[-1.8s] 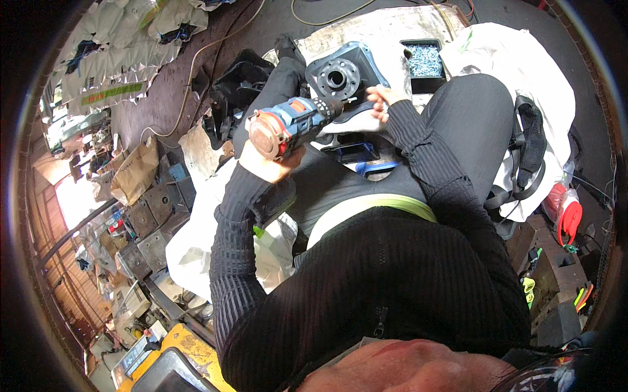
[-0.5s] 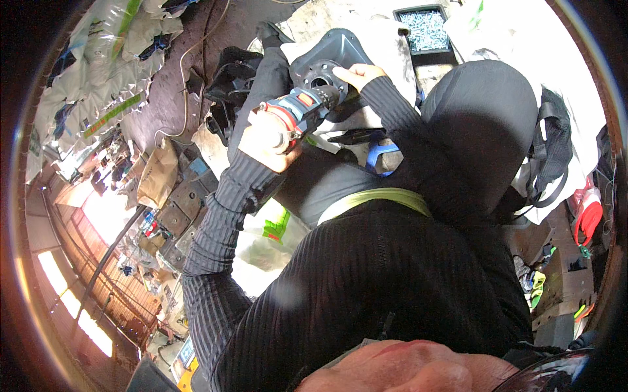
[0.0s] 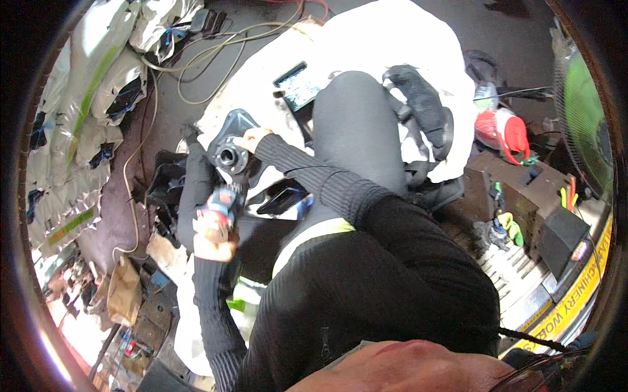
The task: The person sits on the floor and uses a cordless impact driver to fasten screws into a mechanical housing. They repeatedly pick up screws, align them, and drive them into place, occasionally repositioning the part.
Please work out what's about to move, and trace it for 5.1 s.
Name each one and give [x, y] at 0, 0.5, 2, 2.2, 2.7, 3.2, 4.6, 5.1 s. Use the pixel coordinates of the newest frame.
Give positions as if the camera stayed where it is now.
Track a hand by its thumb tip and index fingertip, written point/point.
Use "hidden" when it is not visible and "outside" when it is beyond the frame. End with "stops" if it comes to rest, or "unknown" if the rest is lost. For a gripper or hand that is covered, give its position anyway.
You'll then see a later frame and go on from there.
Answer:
blue and red cordless driver: [222, 210] [277, 256] [277, 256] [277, 256] [277, 256] [277, 256] [277, 256] [249, 252]
black horn housing with flange: [235, 147] [183, 158] hidden hidden hidden hidden hidden hidden
black square horn housing: hidden hidden [200, 208] [250, 151] stops
round black flange with holes: hidden hidden hidden hidden hidden [422, 201] [242, 155] [242, 155]
left hand: [227, 231]/[219, 221] [208, 333]/[193, 329] [161, 200]/[163, 192] [214, 145]/[213, 151] [219, 157]/[203, 151] [220, 166]/[206, 158] [232, 221]/[221, 204] [259, 270]/[244, 256]
right hand: [236, 144]/[244, 144] [185, 142]/[200, 142] [299, 63]/[288, 62] [363, 88]/[348, 88] [418, 200]/[423, 198] [430, 202]/[438, 194] [269, 114]/[275, 115] [274, 152]/[259, 141]

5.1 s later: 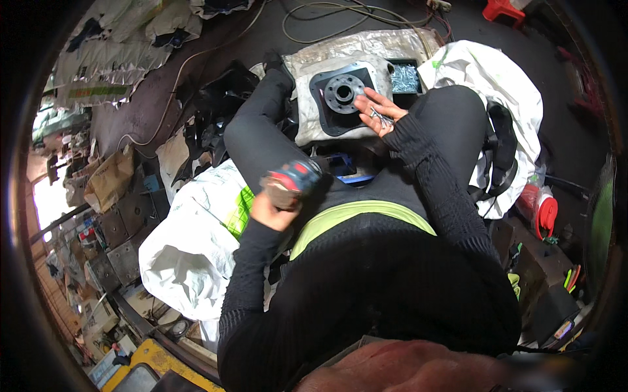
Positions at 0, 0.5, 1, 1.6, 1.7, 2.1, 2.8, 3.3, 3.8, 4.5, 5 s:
blue and red cordless driver: [290, 184] [298, 147] [283, 146] [285, 150] [283, 147] [288, 157] [276, 119] [285, 96] [277, 89] [279, 85] [289, 87]
handful of silver screws: [381, 118] [373, 125] [372, 129] [372, 129] [369, 128] hidden hidden hidden hidden hidden hidden
left hand: [297, 205]/[291, 182] [317, 174]/[308, 150] [304, 174]/[296, 161] [305, 175]/[297, 164] [303, 174]/[296, 163] [303, 183]/[301, 155] [294, 144]/[283, 120] [301, 115]/[286, 97] [295, 109]/[283, 98] [293, 109]/[282, 89] [292, 108]/[293, 86]
right hand: [375, 107]/[364, 92] [370, 113]/[350, 104] [362, 115]/[350, 112] [361, 112]/[352, 112] [361, 113]/[352, 113] [357, 117]/[350, 120] [367, 90]/[368, 99] [353, 91]/[356, 99] [349, 87]/[351, 96] [348, 92]/[353, 99] [352, 100]/[358, 107]

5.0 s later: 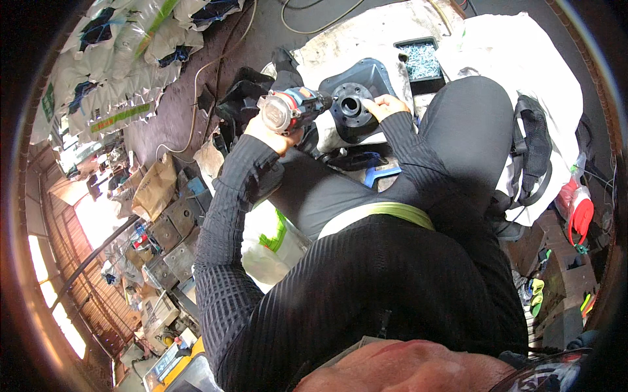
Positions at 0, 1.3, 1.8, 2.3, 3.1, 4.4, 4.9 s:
blue and red cordless driver: [292, 109] [320, 162] [317, 161] [341, 174] [299, 148] [316, 132] [324, 172]
left hand: [299, 133]/[296, 107] [333, 187]/[325, 162] [334, 186]/[324, 163] [333, 186]/[331, 160] [307, 171]/[299, 150] [324, 157]/[312, 136] [339, 195]/[325, 172]
right hand: [365, 104]/[374, 106] [383, 109]/[366, 92] [380, 106]/[377, 96] [376, 111]/[375, 101] [382, 98]/[380, 96] [371, 97]/[375, 102] [390, 108]/[378, 91]

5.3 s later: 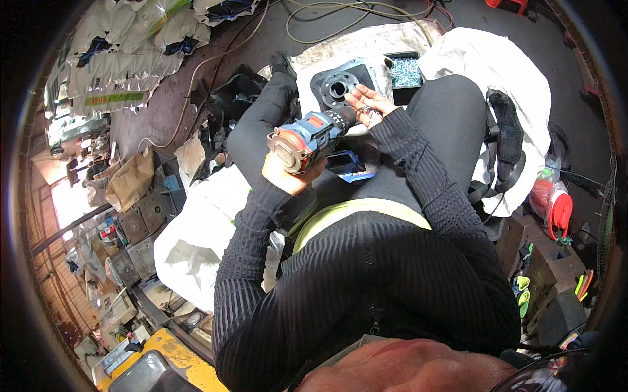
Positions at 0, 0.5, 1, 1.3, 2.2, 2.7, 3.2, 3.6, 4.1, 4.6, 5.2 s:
blue and red cordless driver: [307, 138] [321, 147] [298, 122] [297, 117] [300, 124] [303, 129] [307, 131] [307, 109] [319, 117] [319, 105] [304, 138]
handful of silver screws: [368, 113] [368, 117] [375, 117] [375, 116] [361, 119] [361, 120] [364, 125] hidden hidden hidden [373, 121]
left hand: [322, 167]/[310, 142] [327, 165]/[322, 130] [306, 139]/[306, 126] [307, 139]/[299, 115] [306, 149]/[302, 123] [307, 143]/[310, 125] [308, 147]/[307, 118] [303, 134]/[306, 117] [305, 128]/[309, 107] [315, 125]/[316, 112] [309, 166]/[303, 142]
right hand: [366, 101]/[360, 89] [362, 105]/[358, 94] [374, 101]/[367, 92] [373, 98]/[366, 98] [358, 97]/[351, 104] [357, 99]/[349, 104] [359, 105]/[348, 112] [350, 111]/[351, 117] [348, 113]/[351, 121] [349, 112]/[352, 117] [368, 100]/[361, 95]

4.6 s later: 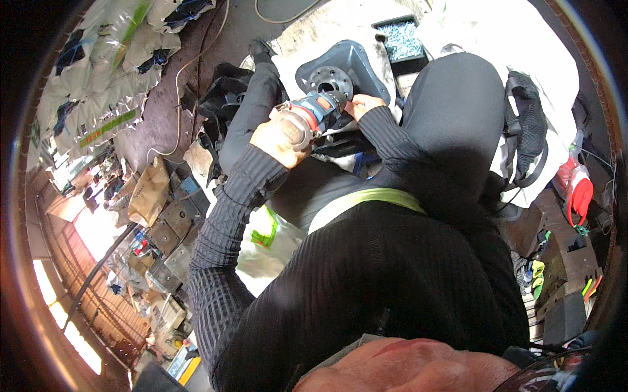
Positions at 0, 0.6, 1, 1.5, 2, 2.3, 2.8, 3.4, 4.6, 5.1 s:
blue and red cordless driver: [308, 116] [300, 153] [309, 162] [290, 161] [286, 160] [281, 142] [283, 99] [282, 106] [309, 208] [309, 208]
black square horn housing: [341, 78] [341, 78] [341, 78] [341, 78] [341, 78] [341, 78] [340, 78] [341, 80] [234, 149] [220, 151]
round black flange with holes: [328, 87] [328, 87] [328, 87] [328, 87] [328, 87] [328, 87] [331, 84] [330, 93] [244, 162] hidden
handful of silver screws: hidden [374, 110] [370, 112] [363, 119] [365, 120] hidden hidden hidden hidden hidden
left hand: [308, 141]/[306, 124] [312, 182]/[300, 160] [324, 193]/[310, 165] [310, 191]/[301, 167] [298, 190]/[292, 167] [288, 159]/[286, 140] [287, 128]/[282, 103] [280, 133]/[282, 117] [253, 191]/[249, 167] [220, 153]/[231, 155]
right hand: [346, 103]/[351, 106] [364, 90]/[355, 82] [363, 97]/[347, 85] [355, 100]/[347, 102] [353, 104]/[344, 102] [356, 93]/[349, 92] [344, 89]/[351, 86] [342, 98]/[348, 99] [270, 123]/[266, 124] [382, 70]/[366, 70]

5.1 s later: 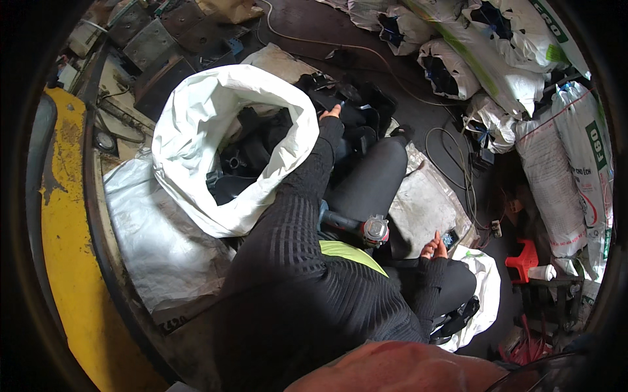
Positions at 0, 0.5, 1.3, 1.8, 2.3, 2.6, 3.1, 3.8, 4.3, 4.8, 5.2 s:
black square horn housing: [332, 103] hidden hidden hidden hidden [369, 116] stops
black square horn housing: hidden [290, 126] [302, 160] [445, 222] [427, 210] [426, 209] [426, 211] [426, 211] [427, 216] stops
round black flange with holes: hidden hidden hidden hidden hidden [378, 362] [436, 215] [479, 224] [473, 223] [469, 219] [464, 216]
left hand: [340, 108]/[325, 114] [291, 101]/[281, 105] [251, 81]/[270, 67] [420, 209]/[438, 224] [407, 207]/[415, 208] [412, 206]/[415, 204] [394, 184]/[398, 181] [421, 199]/[430, 194] [432, 208]/[435, 203] stops
right hand: [441, 240]/[437, 230] [445, 252]/[440, 244] [433, 241]/[427, 233] [401, 366]/[395, 368] [372, 327]/[371, 335] [380, 370]/[383, 378] [445, 225]/[439, 229] [478, 238]/[471, 246] [472, 237]/[465, 246] [469, 233]/[463, 241] [465, 230]/[461, 237]

